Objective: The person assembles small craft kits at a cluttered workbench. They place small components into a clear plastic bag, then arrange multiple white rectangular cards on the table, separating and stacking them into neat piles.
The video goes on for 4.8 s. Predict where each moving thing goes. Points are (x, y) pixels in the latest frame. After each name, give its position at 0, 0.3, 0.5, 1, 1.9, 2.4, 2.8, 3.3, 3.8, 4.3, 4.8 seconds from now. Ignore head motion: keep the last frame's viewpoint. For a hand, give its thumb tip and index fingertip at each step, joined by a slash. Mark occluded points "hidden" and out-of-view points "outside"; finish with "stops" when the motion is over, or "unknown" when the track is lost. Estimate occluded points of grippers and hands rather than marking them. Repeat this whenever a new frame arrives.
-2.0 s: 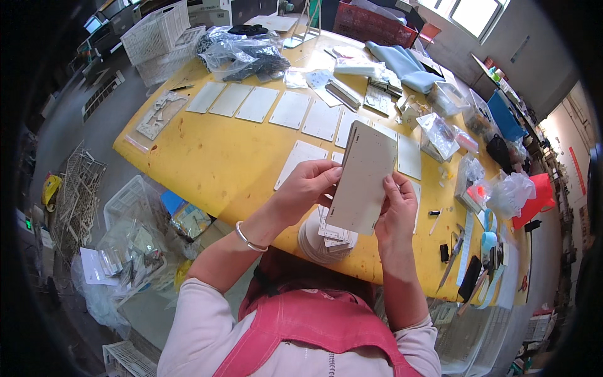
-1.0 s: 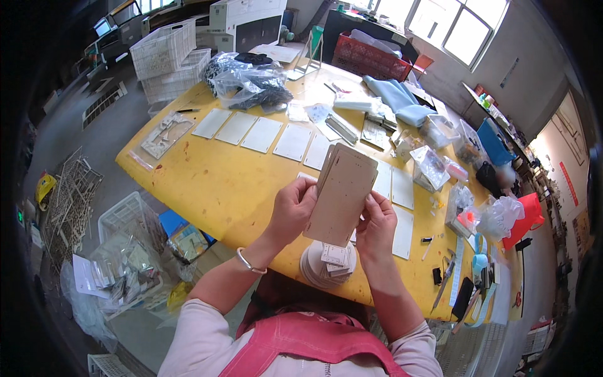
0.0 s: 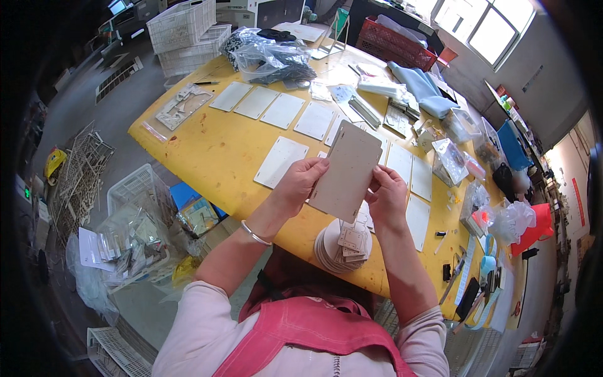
white rectangular card: (344, 171) (325, 155) (263, 138) (249, 152) (243, 150) stops
white rectangular card: (348, 172) (350, 167) (374, 171) (347, 169) (209, 137) stops
left hand: (326, 159)/(340, 165) (301, 153)/(312, 157) (243, 130)/(247, 137) (244, 140)/(240, 133) (195, 138)/(195, 138) (195, 142)/(191, 140) (245, 170)/(239, 150) (258, 180)/(252, 155) (343, 197)/(352, 173) (345, 203)/(353, 180) (307, 162)/(306, 143)
right hand: (378, 166)/(374, 166) (379, 163)/(373, 163) (402, 172)/(393, 168) (379, 166)/(371, 163) (420, 226)/(420, 219) (417, 247)/(419, 241) (386, 244)/(404, 227) (377, 243)/(388, 224) (372, 232)/(372, 219) (376, 234)/(378, 220) (382, 254)/(389, 241)

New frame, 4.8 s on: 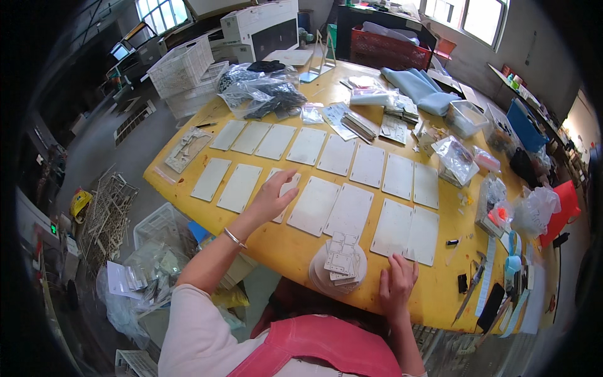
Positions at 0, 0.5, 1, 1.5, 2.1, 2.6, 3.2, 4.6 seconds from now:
bundle of thin wooden strips: (359, 126) (359, 126) (359, 126) (358, 127) (357, 130) (356, 130) (391, 163) (393, 192)
left hand: (296, 190)/(294, 171) (309, 178)/(311, 158) (352, 130)/(362, 124) (355, 128)/(358, 127) (353, 129)/(356, 129) (354, 129)/(357, 127) (396, 159)/(395, 161) (400, 187)/(399, 191)
right hand: (385, 273)/(392, 259) (389, 276)/(395, 263) (388, 281)/(394, 269) (386, 282)/(390, 273) (386, 282)/(390, 273) (387, 281)/(391, 273) (409, 229)/(407, 225) (430, 197)/(432, 198)

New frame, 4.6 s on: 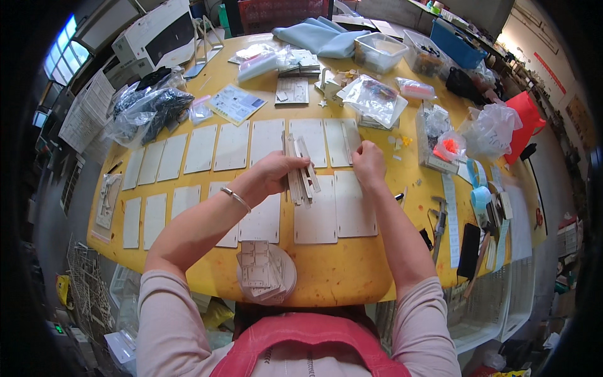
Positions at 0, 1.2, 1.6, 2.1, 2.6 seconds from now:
bundle of thin wooden strips: (300, 169) (285, 161) (273, 155) (266, 160) (244, 162)
thin wooden strip: hidden (293, 146) (316, 139) (312, 133) (312, 133)
left hand: (309, 158)/(310, 162) (294, 151)/(295, 150) (284, 144)/(284, 146) (274, 148)/(274, 150) (254, 149)/(252, 150)
right hand: (356, 152)/(359, 152) (299, 150)/(300, 159) (315, 137)/(320, 141) (289, 141)/(296, 146) (275, 141)/(278, 144)

